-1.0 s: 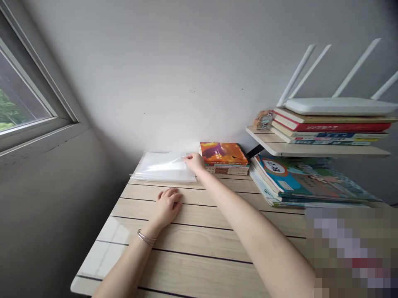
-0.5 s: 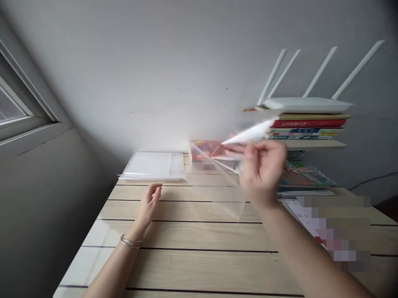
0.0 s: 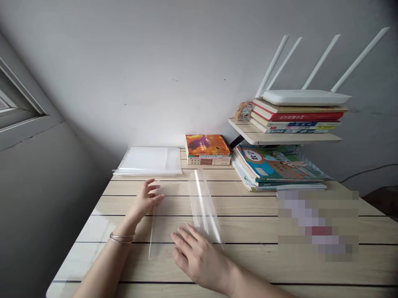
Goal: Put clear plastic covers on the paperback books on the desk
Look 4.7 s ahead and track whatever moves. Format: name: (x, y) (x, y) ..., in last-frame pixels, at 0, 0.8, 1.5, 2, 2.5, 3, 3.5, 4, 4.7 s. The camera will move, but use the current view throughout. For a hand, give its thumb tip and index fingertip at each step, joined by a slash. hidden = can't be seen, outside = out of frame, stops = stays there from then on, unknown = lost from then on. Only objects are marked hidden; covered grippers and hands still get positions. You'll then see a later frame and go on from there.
clear plastic book cover: (184, 215) (187, 213) (202, 212) stops
orange Kite Runner paperback: (207, 146) (207, 146) (207, 146) (207, 146) (204, 142) (194, 166) (211, 215) (229, 201) (216, 210)
left hand: (163, 192)/(156, 181) (159, 194)/(158, 187) (204, 243)/(204, 213) (196, 239)/(203, 215) (192, 238)/(202, 216) (184, 187)/(190, 182) (185, 203)/(194, 197) (178, 197)/(177, 190) (191, 222)/(190, 200)
right hand: (179, 254)/(176, 252) (242, 237)/(222, 228) (229, 211)/(221, 215) (214, 157)/(211, 140) (215, 152)/(213, 147) (214, 186)/(206, 174) (216, 188)/(211, 178) (231, 185)/(227, 180) (220, 192)/(216, 192)

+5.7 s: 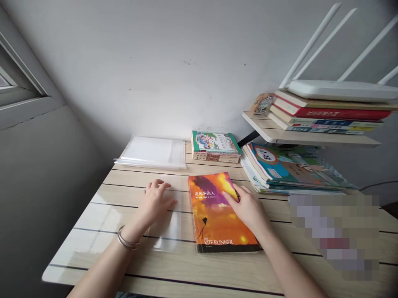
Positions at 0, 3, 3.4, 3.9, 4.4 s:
clear plastic book cover: (177, 212) (183, 215) (163, 211) stops
orange Kite Runner paperback: (221, 210) (247, 213) (227, 213) (226, 217) (225, 217)
left hand: (173, 198)/(170, 188) (219, 272)/(216, 232) (203, 256)/(205, 218) (194, 254)/(198, 214) (186, 258)/(197, 209)
right hand: (225, 191)/(227, 185) (249, 187)/(243, 181) (230, 189)/(228, 187) (229, 192)/(225, 189) (227, 194)/(226, 191)

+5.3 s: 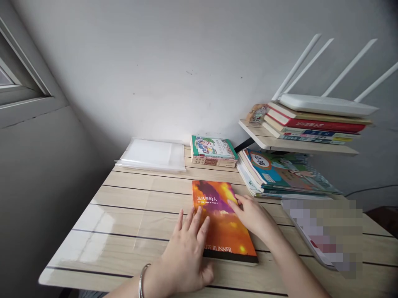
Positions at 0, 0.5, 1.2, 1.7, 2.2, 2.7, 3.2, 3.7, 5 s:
clear plastic book cover: (168, 212) (168, 212) (168, 212) (168, 212) (168, 216) (170, 211) (169, 220) (177, 210) (161, 215)
orange Kite Runner paperback: (221, 219) (221, 219) (216, 224) (217, 224) (219, 223) (216, 219) (212, 219) (209, 219) (213, 224)
left hand: (204, 266)/(210, 219) (213, 253)/(209, 211) (194, 246)/(188, 213) (150, 199)/(148, 191) (167, 179)/(168, 183) (164, 171)/(173, 178) (180, 178)/(183, 176) (175, 171)/(189, 179) (190, 256)/(197, 247)
right hand: (231, 199)/(231, 202) (226, 174)/(214, 172) (201, 178)/(200, 167) (187, 162)/(189, 173) (188, 166)/(194, 174) (186, 180)/(192, 184) (182, 177)/(186, 180) (184, 172)/(185, 173) (183, 180)/(191, 184)

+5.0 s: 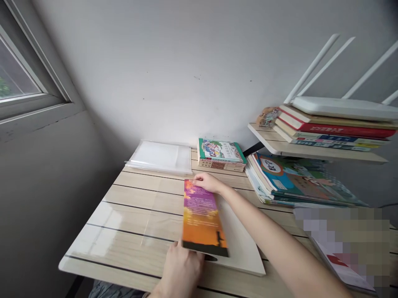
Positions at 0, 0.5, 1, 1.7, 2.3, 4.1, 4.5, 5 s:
clear plastic book cover: (167, 215) (170, 216) (180, 190) (192, 200) (196, 199) (186, 197) (187, 194) (190, 193)
orange Kite Runner paperback: (219, 228) (219, 227) (201, 242) (205, 251) (204, 258) (202, 248) (203, 248) (201, 246)
left hand: (195, 257)/(202, 249) (218, 265)/(217, 242) (169, 232)/(181, 229) (173, 200)/(165, 195) (172, 195)/(168, 198) (165, 206)/(167, 193) (163, 207)/(164, 194) (168, 211)/(163, 198)

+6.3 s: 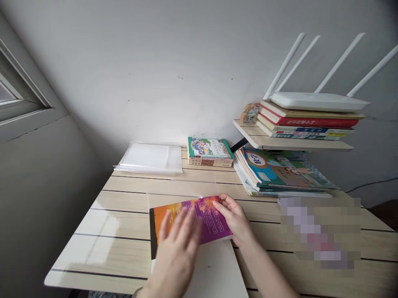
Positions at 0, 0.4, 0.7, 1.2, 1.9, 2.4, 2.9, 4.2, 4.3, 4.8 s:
clear plastic book cover: (183, 192) (186, 192) (189, 190) (187, 191) (183, 192) (174, 189) (174, 189) (175, 194) (176, 194) (178, 197)
left hand: (180, 233)/(187, 212) (212, 250)/(218, 229) (206, 247)/(218, 232) (205, 235)/(211, 218) (208, 233)/(205, 219) (196, 240)/(191, 216) (199, 239)/(192, 215) (153, 206)/(149, 206) (156, 207)/(152, 204) (159, 210)/(156, 202)
right hand: (213, 201)/(216, 200) (216, 199)/(217, 203) (216, 200)/(214, 196) (212, 199)/(212, 192) (206, 225)/(200, 216) (203, 228)/(200, 214) (171, 206)/(165, 199) (163, 251)/(163, 214) (164, 255)/(162, 215) (168, 254)/(164, 220)

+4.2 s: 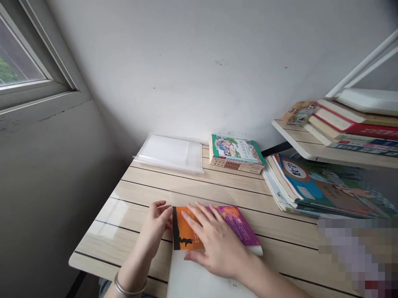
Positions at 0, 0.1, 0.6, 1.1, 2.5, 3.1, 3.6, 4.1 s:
clear plastic book cover: (202, 197) (203, 197) (208, 202) (215, 201) (216, 196) stops
orange Kite Runner paperback: (215, 258) (216, 259) (221, 265) (221, 264) (222, 258) stops
left hand: (173, 205)/(167, 203) (177, 206)/(170, 201) (181, 211)/(175, 199) (187, 216)/(181, 206) (184, 214)/(174, 203) (183, 218)/(173, 206) stops
right hand: (184, 257)/(182, 214) (185, 260)/(182, 215) (186, 258)/(185, 222) (189, 254)/(185, 222) (245, 209)/(243, 214) (244, 207)/(245, 216) (247, 208)/(244, 211) (247, 215)/(240, 214)

